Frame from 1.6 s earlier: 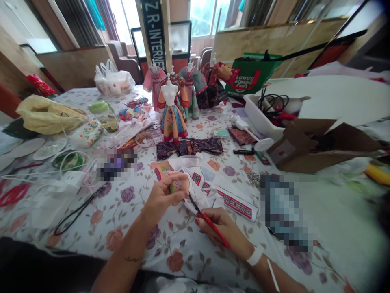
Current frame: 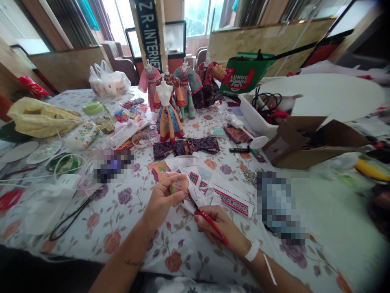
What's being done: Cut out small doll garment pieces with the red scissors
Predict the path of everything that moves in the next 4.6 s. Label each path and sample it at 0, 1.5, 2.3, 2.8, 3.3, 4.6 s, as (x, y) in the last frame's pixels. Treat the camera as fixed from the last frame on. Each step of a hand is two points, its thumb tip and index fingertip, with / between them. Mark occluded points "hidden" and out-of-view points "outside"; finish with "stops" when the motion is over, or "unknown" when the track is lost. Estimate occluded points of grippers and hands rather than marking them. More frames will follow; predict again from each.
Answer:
left hand: (186, 192)/(185, 176) (181, 185)/(185, 183) (181, 183)/(180, 171) (185, 185)/(182, 175) (186, 189)/(181, 177) (186, 191)/(181, 179)
right hand: (191, 218)/(204, 229) (195, 210)/(208, 225) (190, 220)/(203, 229) (190, 215)/(202, 230) (190, 214)/(200, 229) (191, 210)/(204, 226)

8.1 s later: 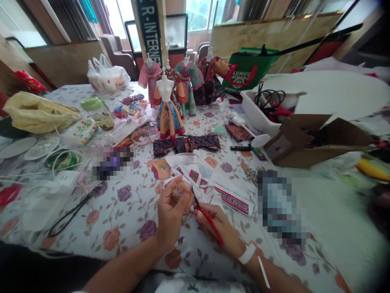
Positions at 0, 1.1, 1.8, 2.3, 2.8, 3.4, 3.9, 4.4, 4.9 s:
red-handled scissors: (204, 212) (205, 212) (204, 212) (204, 212) (205, 211) (225, 201) (219, 206) (215, 206) (210, 206)
peach printed fabric piece with white margin: (182, 193) (182, 192) (182, 192) (180, 191) (186, 198) (194, 183) (200, 172) (198, 178) (191, 182)
left hand: (187, 190)/(182, 177) (189, 191)/(184, 178) (188, 190)/(185, 177) (188, 190)/(185, 179) (191, 185)/(198, 188) (204, 178)/(201, 170) (210, 166)/(205, 155) (208, 171)/(202, 159) (199, 177)/(191, 164)
right hand: (193, 208)/(206, 224) (195, 208)/(206, 226) (195, 208)/(206, 225) (193, 210)/(206, 226) (198, 206)/(196, 223) (222, 197)/(210, 208) (214, 202)/(211, 216) (208, 202)/(204, 214) (203, 202)/(201, 216)

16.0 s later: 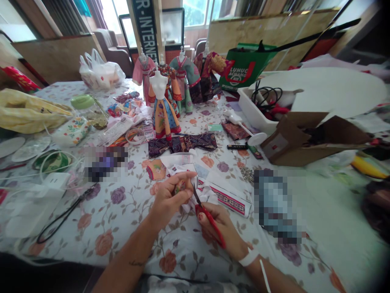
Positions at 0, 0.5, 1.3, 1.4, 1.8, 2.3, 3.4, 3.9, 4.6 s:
right hand: (196, 210)/(205, 225) (194, 212)/(205, 226) (193, 213)/(204, 226) (193, 213)/(205, 226) (190, 217)/(204, 226) (190, 217)/(205, 226) (188, 219)/(206, 227) (188, 219)/(206, 228) (190, 217)/(204, 229)

